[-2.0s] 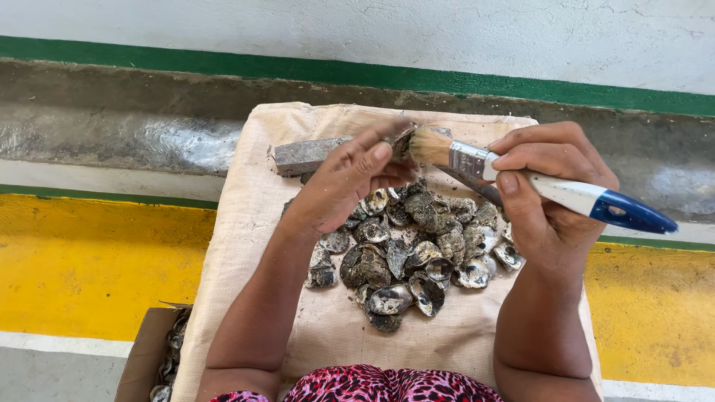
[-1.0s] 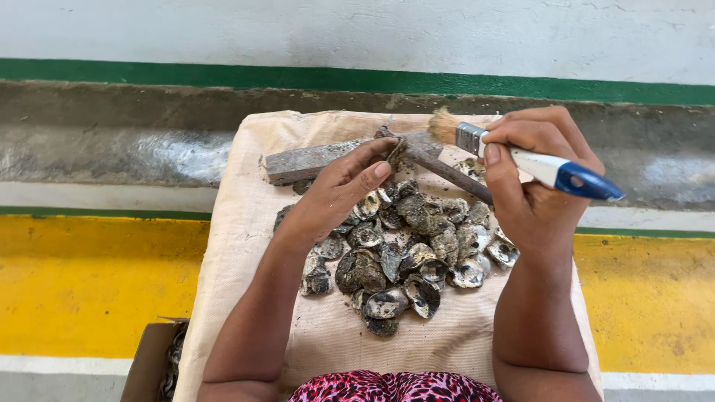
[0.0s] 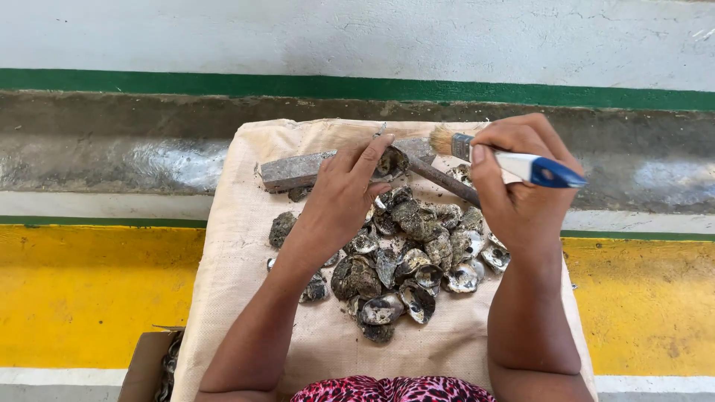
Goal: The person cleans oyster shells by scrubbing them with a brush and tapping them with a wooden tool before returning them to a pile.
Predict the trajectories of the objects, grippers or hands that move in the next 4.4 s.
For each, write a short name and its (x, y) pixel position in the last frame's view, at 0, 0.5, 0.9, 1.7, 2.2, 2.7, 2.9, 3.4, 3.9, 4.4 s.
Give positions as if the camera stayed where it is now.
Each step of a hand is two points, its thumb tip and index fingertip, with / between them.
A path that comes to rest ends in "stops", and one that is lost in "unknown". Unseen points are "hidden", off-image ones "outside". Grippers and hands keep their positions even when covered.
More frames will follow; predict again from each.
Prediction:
paintbrush with white and blue handle: (505, 160) (528, 153) (527, 152) (501, 159) (497, 175) (506, 155) (515, 152) (500, 154) (511, 157) (520, 163)
left hand: (390, 185)/(386, 133) (391, 180)/(387, 135) (367, 157)/(395, 140) (368, 154)/(379, 152) (363, 152)/(368, 152) (379, 165)/(387, 159) (387, 175)/(391, 165) (384, 172)/(389, 164) (376, 166)/(390, 165) (380, 166)/(390, 144)
right hand: (481, 147)/(476, 150) (490, 142)/(484, 143) (501, 135)/(490, 138) (488, 144)/(481, 149) (467, 161)/(460, 165) (489, 142)/(480, 144) (484, 140)/(476, 143) (491, 140)/(482, 142) (484, 144)/(472, 149) (483, 145)/(475, 145)

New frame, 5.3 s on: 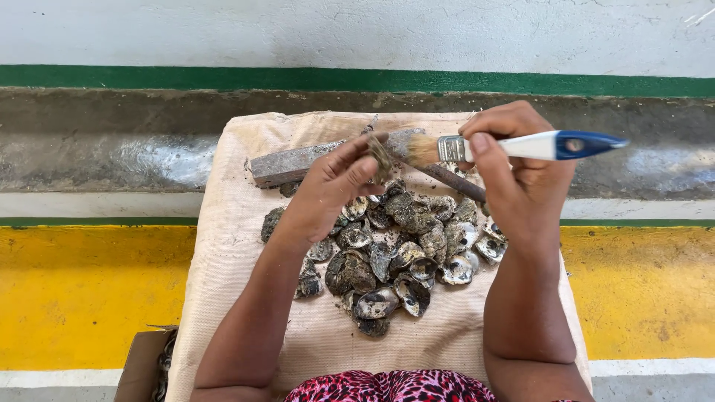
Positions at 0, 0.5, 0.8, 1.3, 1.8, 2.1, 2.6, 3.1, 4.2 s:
paintbrush with white and blue handle: (512, 147) (492, 144) (491, 148) (519, 149) (461, 162) (467, 150) (428, 205) (399, 229) (399, 229)
dark rough oyster shell: (380, 157) (385, 171) (389, 174) (391, 165) (384, 164) (382, 162) (369, 158) (390, 159) (568, 277)
left hand: (368, 157)/(384, 138) (377, 168)/(395, 148) (374, 167)/(394, 153) (387, 178)/(394, 148) (395, 191)/(389, 128) (394, 187)/(385, 124) (381, 177)/(363, 118) (402, 187)/(392, 129) (365, 191)/(369, 182)
right hand: (471, 134)/(462, 139) (474, 133)/(465, 137) (471, 134)/(461, 139) (483, 130)/(472, 135) (439, 150)/(436, 154) (450, 137)/(446, 144) (406, 184)/(423, 183) (405, 166)/(406, 149) (575, 274)/(576, 274)

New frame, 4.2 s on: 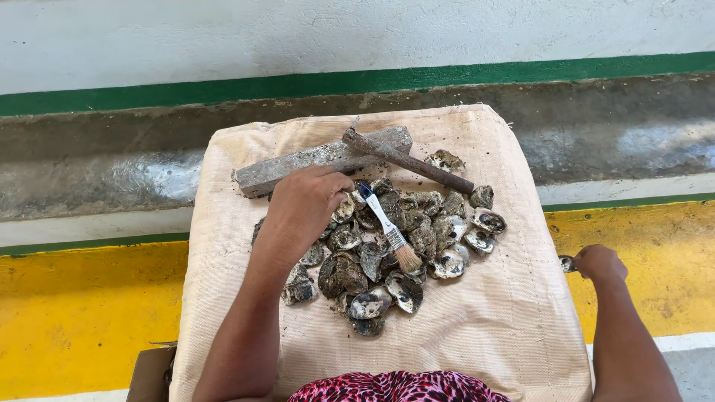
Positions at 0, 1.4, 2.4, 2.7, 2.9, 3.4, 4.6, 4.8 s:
wooden-handled pick hammer: (408, 162) (408, 162) (402, 166) (403, 164) (403, 165) (399, 134) (386, 150) (386, 146)
left hand: (348, 194)/(351, 185) (323, 187)/(322, 182) (296, 216)/(292, 217) (305, 202)/(299, 204) (309, 171)/(302, 167) (313, 171)/(304, 153) (316, 173)/(301, 140) (318, 173)/(302, 140)
right hand: (574, 260)/(577, 260) (425, 169)/(428, 157) (423, 185)/(427, 173) (422, 183)/(426, 173) (421, 183)/(425, 174) (416, 146)/(424, 161) (400, 134)/(414, 166) (402, 133)/(412, 166)

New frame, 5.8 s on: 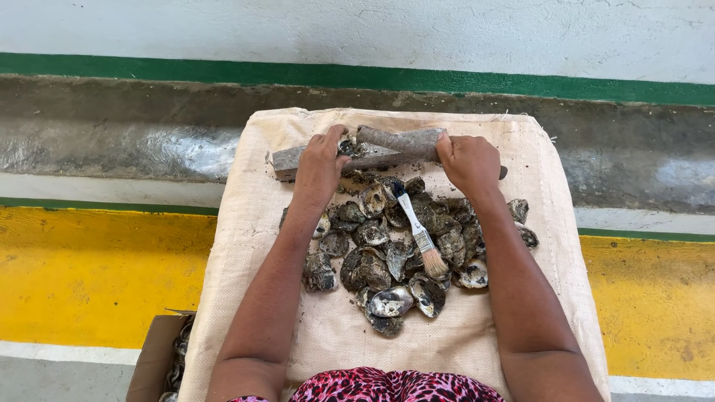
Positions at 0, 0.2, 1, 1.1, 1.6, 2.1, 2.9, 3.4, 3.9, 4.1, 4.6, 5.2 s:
paintbrush with white and blue handle: (417, 227) (417, 227) (417, 227) (417, 227) (417, 227) (417, 227) (417, 227) (419, 226) (445, 167) (451, 151) (463, 159) (457, 167)
mottled oyster shell with pale rim: (349, 147) (349, 147) (347, 147) (347, 147) (349, 147) (348, 147) (358, 154) (366, 146) (392, 152) (397, 153) (387, 144) (388, 144)
wooden-handled pick hammer: (427, 150) (428, 144) (429, 140) (428, 147) (430, 140) (427, 151) (446, 156) (425, 161) stops
left hand: (352, 160)/(343, 129) (351, 161)/(341, 129) (351, 161)/(341, 130) (350, 161)/(341, 130) (351, 161)/(342, 130) (351, 160)/(344, 127) (361, 170)/(360, 136) (378, 159)/(376, 128) (383, 150)/(395, 128) (391, 158)/(399, 132) (386, 163)/(384, 121) (388, 166)/(385, 121)
right hand: (444, 131)/(449, 163) (447, 132)/(447, 162) (446, 131)/(450, 161) (446, 131)/(449, 161) (448, 131)/(450, 161) (443, 135)/(450, 168) (448, 171)/(460, 167) (407, 226)/(429, 216) (434, 175)/(444, 174) (445, 154)/(451, 156) (440, 155)/(451, 150) (439, 162)/(444, 162)

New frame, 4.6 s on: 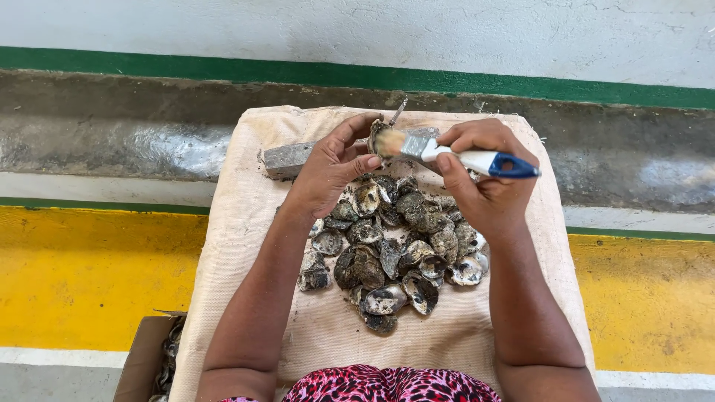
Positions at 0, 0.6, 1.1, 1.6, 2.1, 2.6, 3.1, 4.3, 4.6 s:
paintbrush with white and blue handle: (456, 156) (450, 164) (454, 167) (444, 173) (464, 161) (459, 167) (445, 172) (466, 161) (458, 163)
mottled oyster shell with pale rim: (380, 141) (381, 141) (384, 142) (386, 143) (389, 146) (387, 144) (386, 141) (373, 153) (372, 154)
left hand: (379, 160)/(377, 118) (381, 163)/(378, 118) (381, 164)/(379, 118) (383, 165)/(380, 120) (387, 168)/(383, 122) (386, 166)/(381, 121) (387, 164)/(379, 116) (364, 144)/(372, 127) (365, 142)/(370, 128)
right hand: (434, 152)/(445, 147) (433, 159)/(438, 159) (439, 161)/(442, 162) (435, 164)/(440, 163) (448, 155)/(454, 156) (441, 159)/(443, 162) (441, 160)/(443, 163) (457, 150)/(452, 154) (456, 148)/(453, 152)

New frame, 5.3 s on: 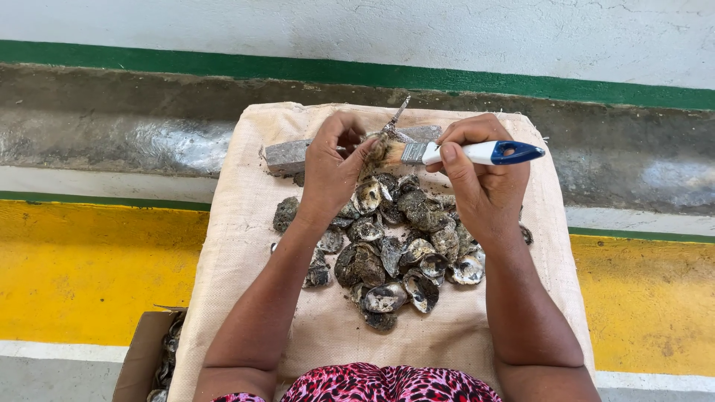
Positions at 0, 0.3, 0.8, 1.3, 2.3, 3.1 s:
paintbrush with white and blue handle: (458, 153) (469, 147) (470, 152) (458, 161) (446, 173) (453, 194)
mottled oyster shell with pale rim: (375, 150) (379, 141) (377, 139) (377, 133) (375, 137) (390, 150)
left hand: (374, 141)/(368, 135) (360, 132)/(376, 133) (359, 130)/(370, 129) (367, 136)/(370, 134) (365, 136)/(365, 138) (389, 157)/(391, 148)
right hand: (447, 144)/(444, 144) (461, 139)/(459, 136) (471, 138)/(467, 140) (455, 147)/(453, 150) (435, 165)/(437, 167) (429, 169)/(438, 175)

